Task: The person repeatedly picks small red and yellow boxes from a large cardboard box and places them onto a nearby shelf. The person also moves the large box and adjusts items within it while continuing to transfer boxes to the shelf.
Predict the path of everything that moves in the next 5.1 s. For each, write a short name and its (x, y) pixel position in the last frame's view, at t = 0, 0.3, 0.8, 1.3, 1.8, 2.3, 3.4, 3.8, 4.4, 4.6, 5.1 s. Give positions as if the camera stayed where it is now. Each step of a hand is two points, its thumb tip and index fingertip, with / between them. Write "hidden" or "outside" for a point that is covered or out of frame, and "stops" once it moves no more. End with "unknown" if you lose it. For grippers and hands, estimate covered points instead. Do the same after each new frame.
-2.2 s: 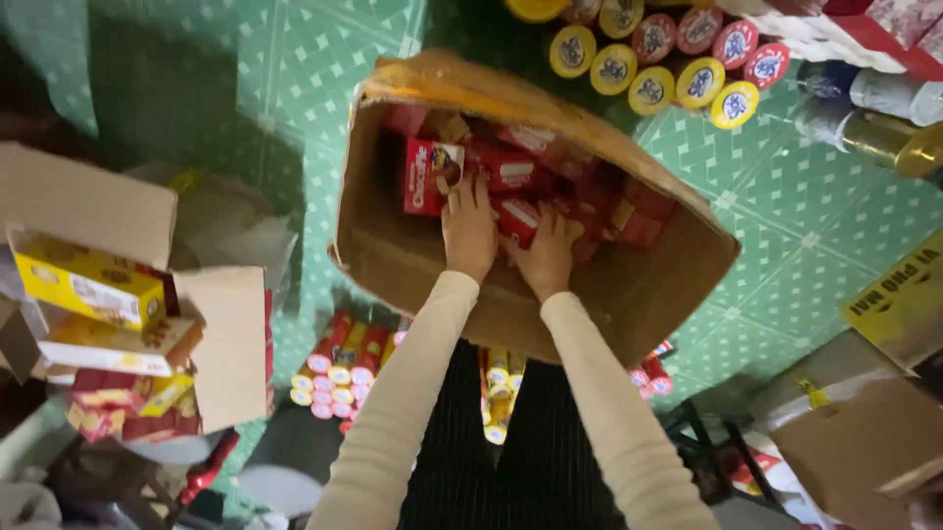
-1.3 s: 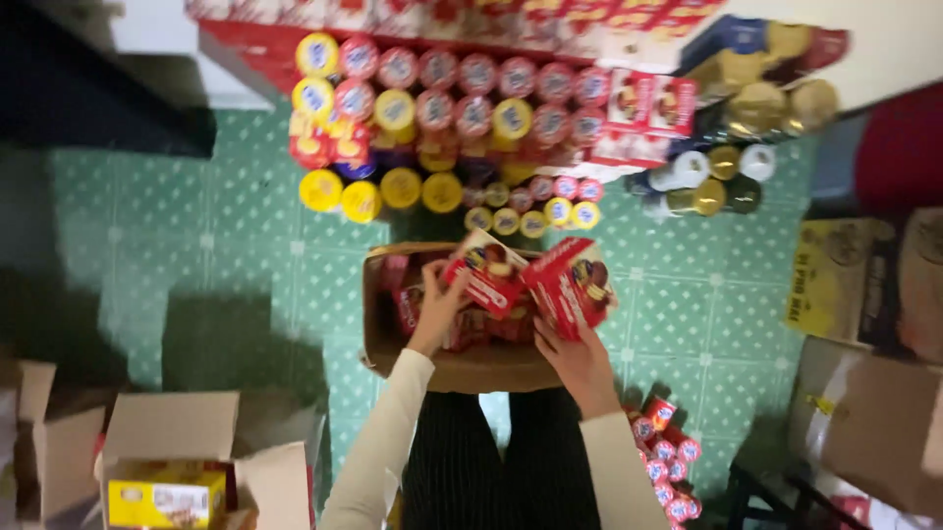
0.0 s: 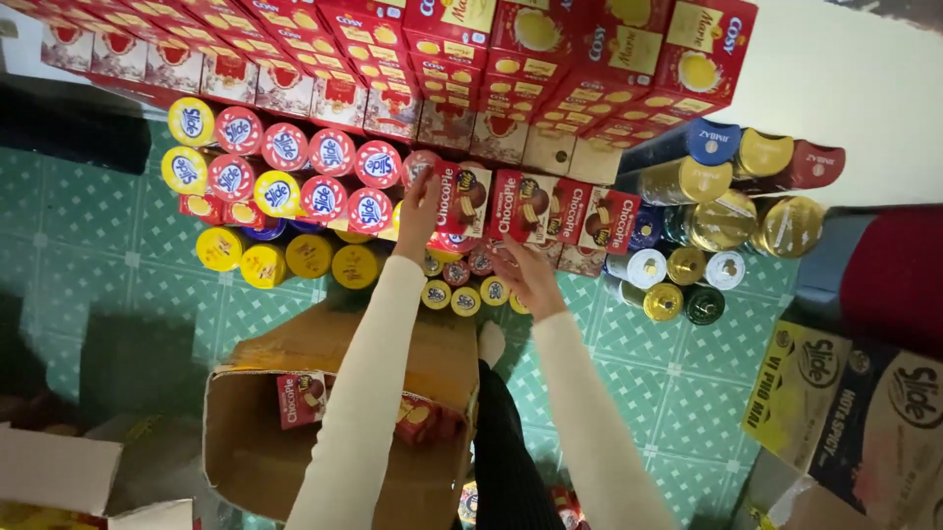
red ChocoPie box: (461, 200) (450, 200) (453, 195) (449, 186) stops
red ChocoPie box: (301, 399) (301, 399) (301, 399) (301, 399) (301, 399) (285, 388) (304, 277) (294, 193) (340, 152) stops
red ChocoPie box: hidden hidden hidden hidden hidden (322, 368) (381, 317) (358, 228) (380, 163) (379, 158) (390, 162)
left hand: (443, 179)/(431, 166) (452, 214)/(419, 189) (464, 220)/(413, 191) (411, 333)/(392, 306) (288, 390)/(273, 378) (308, 412)/(265, 376) (279, 281)/(276, 264) (320, 217)/(264, 172) (361, 177)/(310, 129) (349, 164)/(307, 138) (396, 202)/(346, 142)
right hand: (505, 237)/(511, 244) (510, 233)/(537, 224) (512, 234)/(543, 219) (443, 352)/(449, 343) (343, 384)/(356, 365) (296, 363)/(364, 351) (390, 338)/(420, 335) (343, 255)/(396, 246) (359, 196)/(392, 205) (365, 191)/(391, 205) (452, 233)/(467, 232)

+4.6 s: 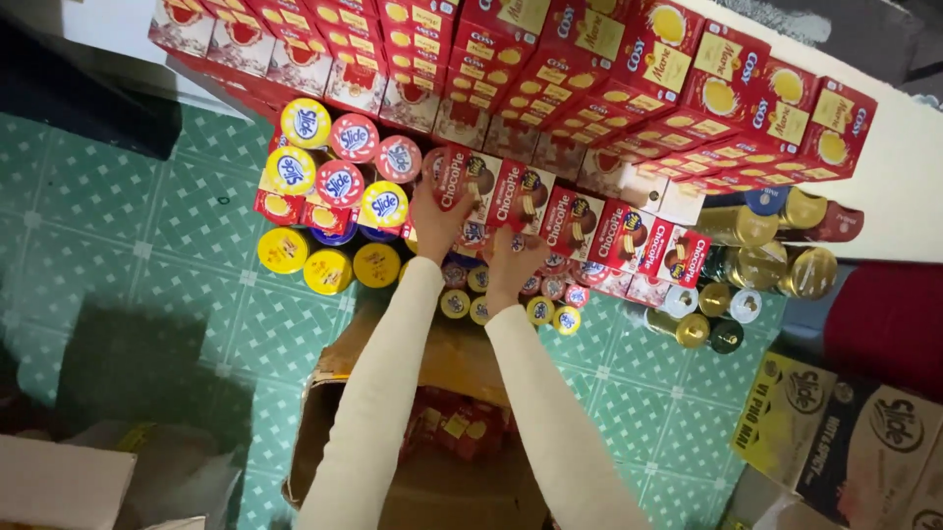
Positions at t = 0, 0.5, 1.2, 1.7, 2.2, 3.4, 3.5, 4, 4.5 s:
red ChocoPie box: hidden hidden hidden hidden (391, 448) (428, 417) (432, 426) (437, 421) (440, 455)
red and yellow Cosy box: hidden hidden hidden hidden (515, 423) (539, 411) (539, 411) (547, 397) (532, 455)
left hand: (477, 198)/(432, 167) (514, 237)/(481, 177) (523, 256)/(511, 199) (462, 379)/(459, 362) (380, 439)/(375, 424) (427, 429)/(398, 401) (432, 437)/(404, 409) (427, 436)/(406, 409) (426, 468)/(408, 435)
right hand: (498, 227)/(518, 241) (557, 268)/(563, 267) (579, 262)/(582, 256) (520, 396)/(514, 393) (442, 432)/(447, 425) (544, 417)/(535, 415) (560, 410)/(545, 402) (564, 405)/(551, 408) (559, 468)/(535, 459)

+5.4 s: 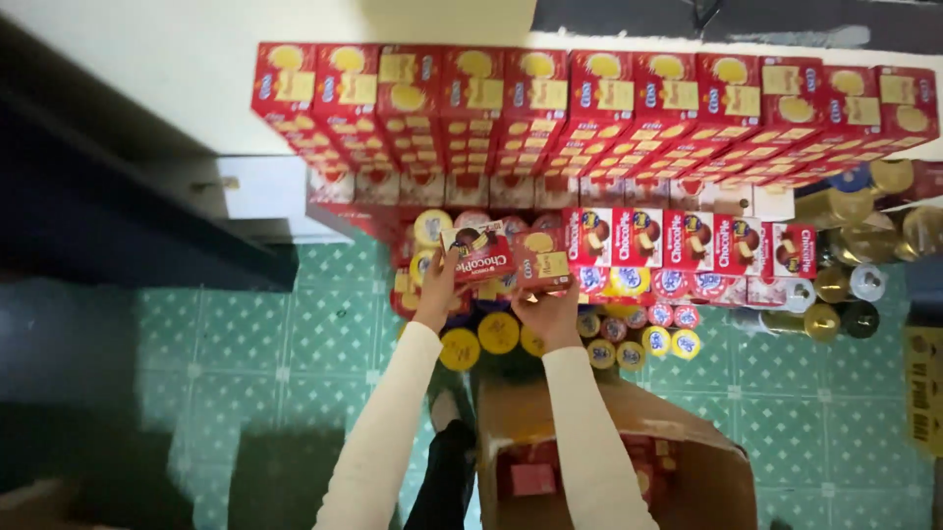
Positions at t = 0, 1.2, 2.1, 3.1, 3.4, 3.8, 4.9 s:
red ChocoPie box: (477, 252) (471, 210) (490, 216) hidden hidden hidden (439, 177)
red and yellow Cosy box: (541, 259) (528, 216) stops
red ChocoPie box: hidden hidden hidden (538, 455) (528, 456) (571, 462) (434, 213)
red and yellow Cosy box: hidden hidden hidden (648, 452) (647, 454) (655, 458) (498, 227)
left hand: (453, 245)/(436, 248) (511, 220)/(444, 198) (485, 256)/(504, 196) (550, 470)/(543, 459) (516, 479)/(513, 445) (563, 484)/(560, 440) (404, 220)/(407, 229)
right hand: (574, 270)/(542, 280) (538, 255)/(528, 256) (555, 255)/(544, 251) (636, 461)/(650, 431) (641, 486)/(650, 425) (655, 487)/(664, 431) (498, 252)/(552, 238)

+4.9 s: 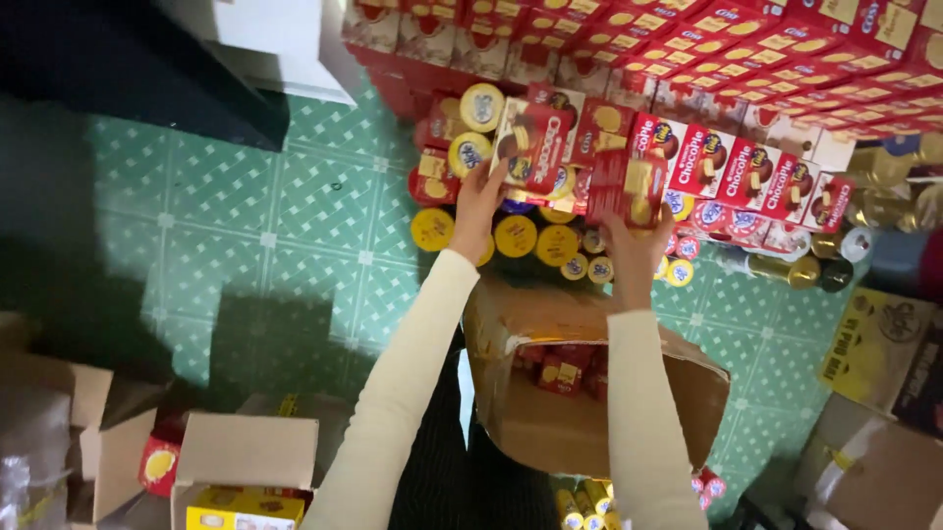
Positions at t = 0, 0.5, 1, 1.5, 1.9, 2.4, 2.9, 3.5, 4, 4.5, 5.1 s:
red ChocoPie box: (532, 146) (571, 94) (542, 98) (517, 132) stops
red and yellow Cosy box: (626, 188) (632, 116) (608, 109) (582, 143) stops
red and yellow Cosy box: (688, 370) (688, 370) (688, 370) (688, 370) (688, 370) (688, 370) (686, 378) (681, 381) (799, 484) (731, 315) (699, 183)
red and yellow Cosy box: hidden hidden hidden hidden hidden hidden (653, 358) (660, 373) (729, 433) (727, 296) (704, 174)
left hand: (509, 157)/(489, 157) (552, 111)/(537, 130) (535, 124)/(513, 98) (675, 392)/(681, 369) (602, 417)/(602, 398) (578, 385)/(571, 349) (627, 366)/(609, 333) (639, 373)/(596, 336) (706, 445)/(659, 380) (627, 309)/(652, 240) (605, 181)/(662, 129)
right hand: (604, 210)/(665, 202) (586, 144)/(649, 121) (577, 163)/(618, 150) (694, 406)/(687, 389) (638, 413)/(633, 405) (634, 385)/(640, 376) (645, 372)/(656, 359) (656, 385)/(668, 368) (759, 465)/(751, 452) (748, 321)/(741, 322) (718, 198)/(707, 194)

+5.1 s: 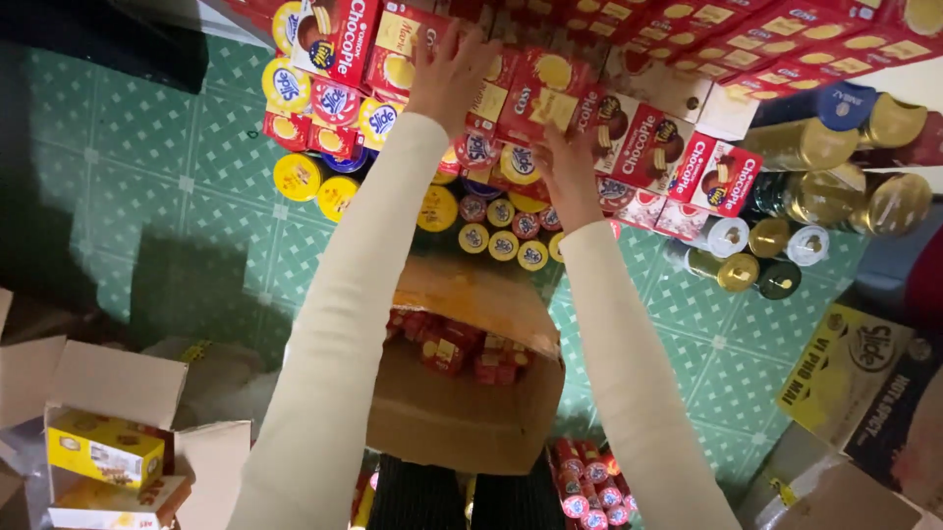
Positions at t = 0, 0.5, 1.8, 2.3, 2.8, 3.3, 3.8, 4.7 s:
red and yellow Cosy box: (479, 85) (463, 67) hidden hidden hidden hidden (475, 106) (475, 106)
red and yellow Cosy box: (542, 97) (540, 80) hidden hidden hidden hidden (538, 131) (538, 131)
red and yellow Cosy box: hidden hidden hidden hidden (405, 303) (449, 370) (592, 237) (607, 150)
red and yellow Cosy box: hidden hidden (457, 349) (451, 337) (455, 341) (522, 375) (662, 254) (657, 166)
left hand: (445, 103)/(492, 38) (478, 100)/(494, 30) (411, 347)/(400, 325) (423, 313)/(418, 307) (410, 303)/(410, 295) (445, 350)/(439, 317) (566, 232)/(560, 227) (586, 156)/(541, 167)
right hand: (551, 125)/(554, 126) (538, 94)/(572, 40) (467, 354)/(479, 346) (442, 342)/(478, 339) (449, 345)/(481, 341) (538, 394)/(540, 387) (683, 273)/(679, 263) (656, 140)/(672, 131)

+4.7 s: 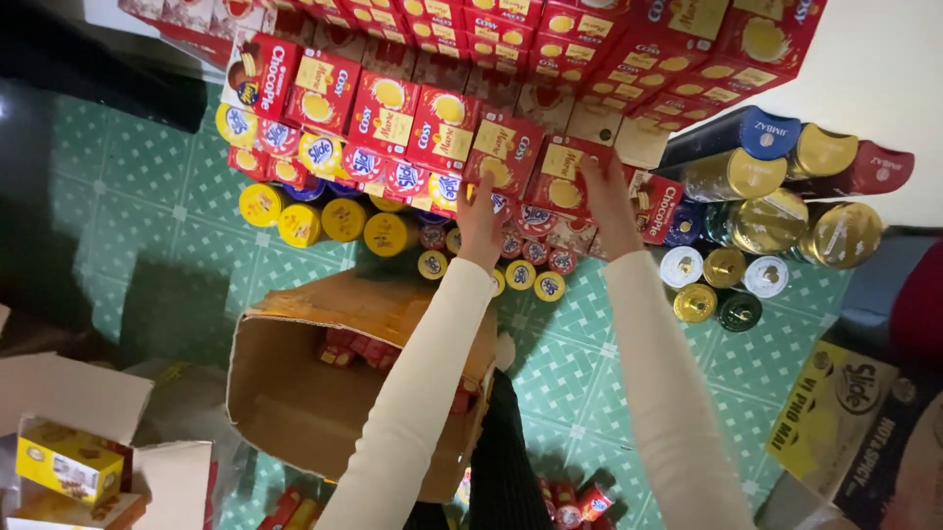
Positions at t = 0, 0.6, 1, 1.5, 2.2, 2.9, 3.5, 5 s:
red and yellow Cosy box: (502, 153) (491, 173) (491, 173) (491, 173) (491, 173) (491, 173) (491, 173) hidden
red and yellow Cosy box: (572, 175) (552, 194) (552, 194) (552, 194) (552, 194) (552, 194) (552, 194) hidden
red and yellow Cosy box: hidden hidden (335, 410) (335, 410) (422, 389) (345, 420) (575, 270) (579, 214)
red and yellow Cosy box: hidden hidden (380, 387) (380, 387) (439, 368) (423, 429) (659, 310) (624, 224)
left hand: (490, 162)/(459, 178) (395, 371)/(415, 355) (285, 388)/(304, 369) (285, 377)/(295, 363) (428, 405)/(441, 392) (335, 416)/(346, 382) (557, 277)/(545, 270) (460, 403)/(474, 395)
right hand: (571, 147)/(601, 142) (528, 351)/(518, 336) (508, 356)/(511, 335) (429, 326)/(440, 302) (445, 364)/(448, 367) (432, 444)/(457, 426) (673, 330)/(665, 324) (551, 362)/(558, 348)

